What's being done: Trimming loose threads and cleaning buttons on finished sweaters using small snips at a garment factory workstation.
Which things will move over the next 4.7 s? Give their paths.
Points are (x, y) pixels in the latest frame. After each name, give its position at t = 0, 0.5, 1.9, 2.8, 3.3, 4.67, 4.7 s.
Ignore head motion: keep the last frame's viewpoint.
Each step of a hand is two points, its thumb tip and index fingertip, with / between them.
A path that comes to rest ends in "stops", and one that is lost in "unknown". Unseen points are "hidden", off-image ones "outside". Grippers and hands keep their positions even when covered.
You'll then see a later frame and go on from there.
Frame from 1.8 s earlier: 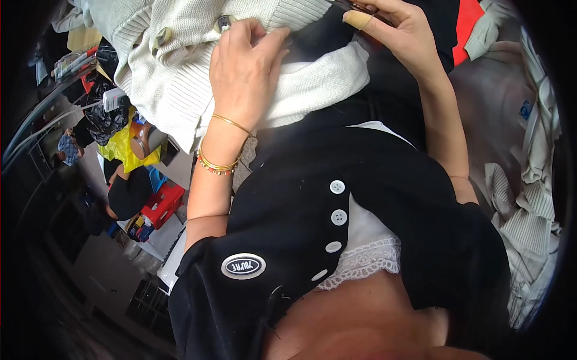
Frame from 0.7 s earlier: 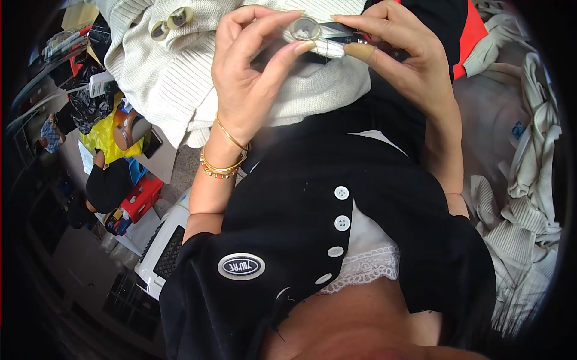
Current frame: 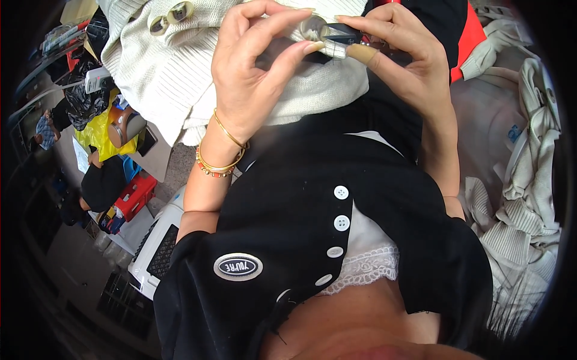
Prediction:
small black thread snips: (353, 37) (348, 37) (333, 39) (341, 32) (339, 33) stops
left hand: (305, 47)/(307, 16) (307, 48)/(311, 18) (283, 31)/(290, 18) (289, 35)/(289, 19) (288, 37)/(292, 19) (293, 41)/(295, 25) (293, 42)/(296, 26)
right hand: (351, 53)/(344, 15) (343, 51)/(335, 18) (332, 57)/(319, 23) (348, 48)/(334, 24) (346, 51)/(330, 26) (335, 52)/(316, 24) (331, 53)/(311, 23)

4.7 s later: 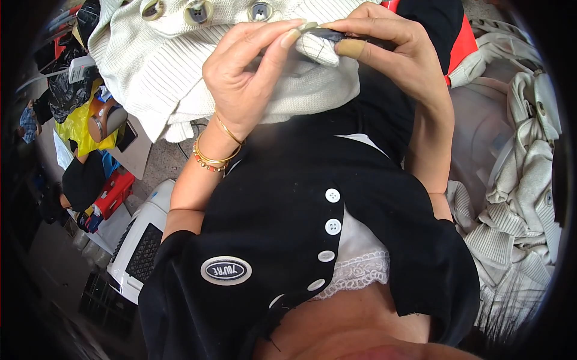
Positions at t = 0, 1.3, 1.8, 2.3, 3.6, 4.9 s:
small black thread snips: (339, 36) outside (427, 4) (401, 29) (475, 56) (434, 83)
cream buttoned knit sweater: (185, 54) (208, 23) (220, 17) (225, 22) (229, 37) (273, 37)
left hand: (291, 38)/(297, 22) (336, 1)/(339, 1) (342, 6)/(359, 12) (347, 7)/(358, 14) (366, 52)/(374, 32) (405, 63)/(403, 59)
right hand: (331, 52)/(315, 20) (381, 10)/(375, 5) (401, 9)/(388, 2) (384, 40)/(394, 4) (441, 50)/(438, 32) (421, 89)/(439, 68)

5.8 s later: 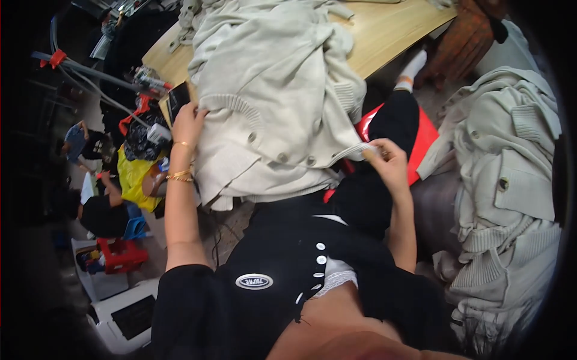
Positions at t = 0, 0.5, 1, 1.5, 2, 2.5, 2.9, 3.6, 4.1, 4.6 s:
small black thread snips: (381, 152) (348, 99) (385, 131) (404, 151) (416, 164) (416, 176) (411, 173) (354, 128) (382, 112) (359, 125)
cream buttoned knit sweater: (275, 130) (263, 117) (393, 128) (440, 166) (377, 173) hidden hidden hidden hidden hidden
cream buttoned knit sweater: hidden hidden hidden (272, 71) (272, 71) (272, 71) (272, 71) (243, 75) (241, 94) (230, 95)
left hand: (203, 110)/(196, 107) (224, 49)/(230, 43) (424, 109)/outside (407, 215)/(420, 173) (391, 160)/(396, 160) unknown
right hand: (364, 153)/(366, 145) (307, 113)/(322, 53) (420, 121)/(414, 113) (426, 160)/(420, 150) (409, 158)/(402, 154) (404, 171)/(404, 163) (401, 170)/(400, 163) (339, 131)/(338, 121) (364, 113)/(364, 102) (342, 128)/(342, 119)

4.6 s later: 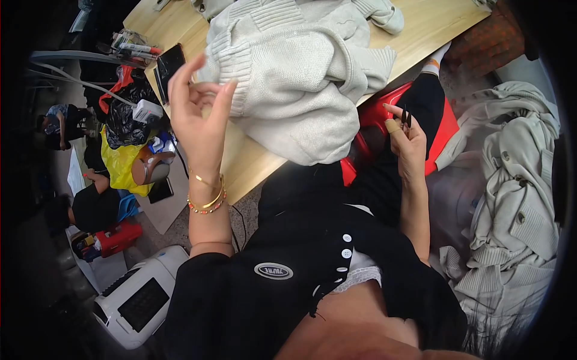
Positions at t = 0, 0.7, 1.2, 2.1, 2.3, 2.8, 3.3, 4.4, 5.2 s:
small black thread snips: (406, 121) (385, 127) (375, 136) (405, 119) (412, 116) (360, 72) (311, 25) (404, 96) (371, 161)
cream buttoned knit sweater: (293, 85) (306, 82) (299, 88) (309, 102) (301, 103) (257, 95) (214, 67) (271, 101) (314, 102)
left hand: (237, 87)/(208, 57) (259, 75)/(264, 55) (252, 86)/(247, 72) (281, 70)/(293, 58) (269, 55)/(278, 46) (144, 47)/(141, 28) unknown
right hand: (388, 121)/(386, 107) (365, 136)/(366, 102) (348, 146)/(354, 98) (379, 121)/(387, 91) (388, 117)/(397, 88) (322, 81)/(324, 43) (301, 29)/(303, 7) (370, 87)/(376, 60) (368, 163)/(350, 149)

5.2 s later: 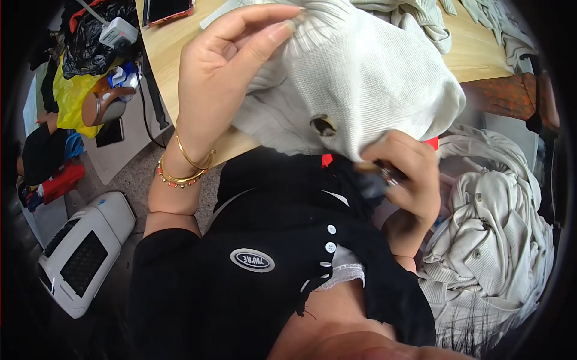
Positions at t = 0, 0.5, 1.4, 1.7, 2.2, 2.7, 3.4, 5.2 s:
small black thread snips: (388, 174) (422, 108) (387, 92) (357, 64) (384, 113) (361, 47) (350, 44) (339, 51)
cream buttoned knit sweater: (347, 85) (341, 89) (328, 92) (319, 90) (323, 90) (326, 88) (325, 92) (315, 92)
left hand: (268, 32)/(280, 13) (279, 39)/(287, 21) (290, 48)/(299, 31) (284, 46)/(291, 31) (283, 49)/(291, 34) (285, 50)/(292, 35) (291, 48)/(300, 34) (274, 64)/(273, 58)
right hand: (381, 172)/(372, 154) (370, 84)/(376, 36) (359, 81)/(350, 57) (347, 66)/(336, 38) (343, 108)/(340, 65) (362, 68)/(352, 29) (355, 63)/(333, 28) (351, 66)/(325, 36)

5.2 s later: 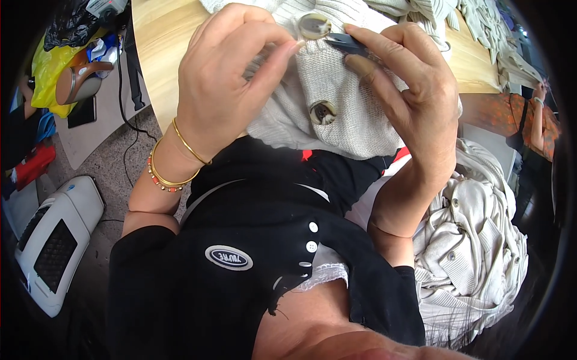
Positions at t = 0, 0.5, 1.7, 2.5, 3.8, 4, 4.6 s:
small black thread snips: (358, 47) (357, 49) (349, 52) (332, 39) hidden hidden (372, 109)
cream buttoned knit sweater: (325, 85) (322, 88) (326, 89) (321, 89) (355, 112) (352, 113) (334, 114)
left hand: (285, 47)/(286, 41) (289, 54)/(286, 43) (279, 26)/(287, 14) outside (317, 106)/(343, 86) (304, 96)/(332, 86) (291, 91)/(304, 63)
right hand: (366, 64)/(348, 29) (362, 67)/(346, 30) (354, 70)/(340, 28) (335, 59)/(325, 28) (393, 49)/(404, 27) (394, 81)/(411, 53) (353, 128)/(371, 90)

